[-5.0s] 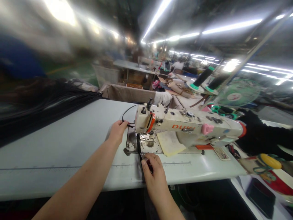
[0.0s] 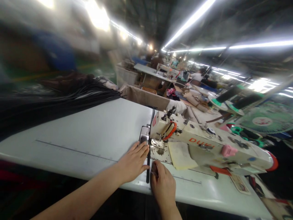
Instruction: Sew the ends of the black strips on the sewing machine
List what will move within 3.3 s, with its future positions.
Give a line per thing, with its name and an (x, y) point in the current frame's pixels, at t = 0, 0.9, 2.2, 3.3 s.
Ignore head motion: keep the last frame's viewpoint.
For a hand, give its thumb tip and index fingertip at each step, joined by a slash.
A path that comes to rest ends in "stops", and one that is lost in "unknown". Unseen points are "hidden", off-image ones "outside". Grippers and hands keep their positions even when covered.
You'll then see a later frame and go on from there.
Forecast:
thin black strip: (149, 150) (150, 135) (149, 122) (131, 118)
left hand: (151, 167)/(150, 149) (148, 159)/(149, 149) (151, 134)/(156, 132) (142, 143)/(144, 143)

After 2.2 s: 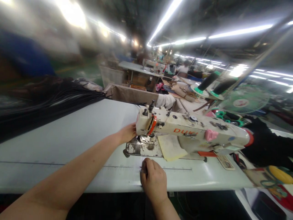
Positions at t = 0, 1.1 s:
thin black strip: (137, 119) (116, 118)
left hand: (140, 131)/(145, 128) (132, 142)/(134, 141)

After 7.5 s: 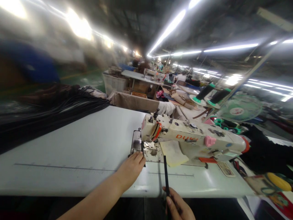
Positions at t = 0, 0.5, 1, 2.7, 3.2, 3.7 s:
thin black strip: (142, 147) (143, 146) (141, 141) hidden (139, 119) (126, 120)
thin black strip: (167, 186) (161, 184) (158, 180) (144, 168) (144, 163) (143, 154)
left hand: (138, 162)/(145, 159) (136, 161)/(145, 157) (137, 154)/(144, 152) unknown
right hand: (167, 196)/(162, 187) (161, 192)/(157, 184) (158, 187)/(153, 181) (145, 173)/(142, 162) (149, 172)/(148, 161) (136, 163)/(132, 169)

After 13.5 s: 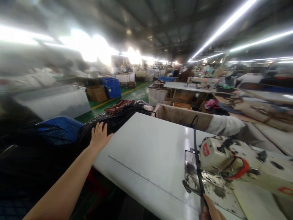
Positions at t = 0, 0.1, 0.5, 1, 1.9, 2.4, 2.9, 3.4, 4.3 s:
thin black strip: hidden hidden (201, 180) (201, 178) (200, 132) (202, 130) (194, 135) (173, 132) (178, 149)
bundle of long black strips: (96, 133) (129, 128) stops
left hand: (112, 133)/(107, 124) (122, 137)/(120, 130) (191, 195)/(197, 183) (190, 191)/(200, 188) (190, 182)/(199, 178) (190, 167)/(196, 167) (198, 165)/(202, 160) (190, 165)/(193, 167) (195, 189)/(196, 184)

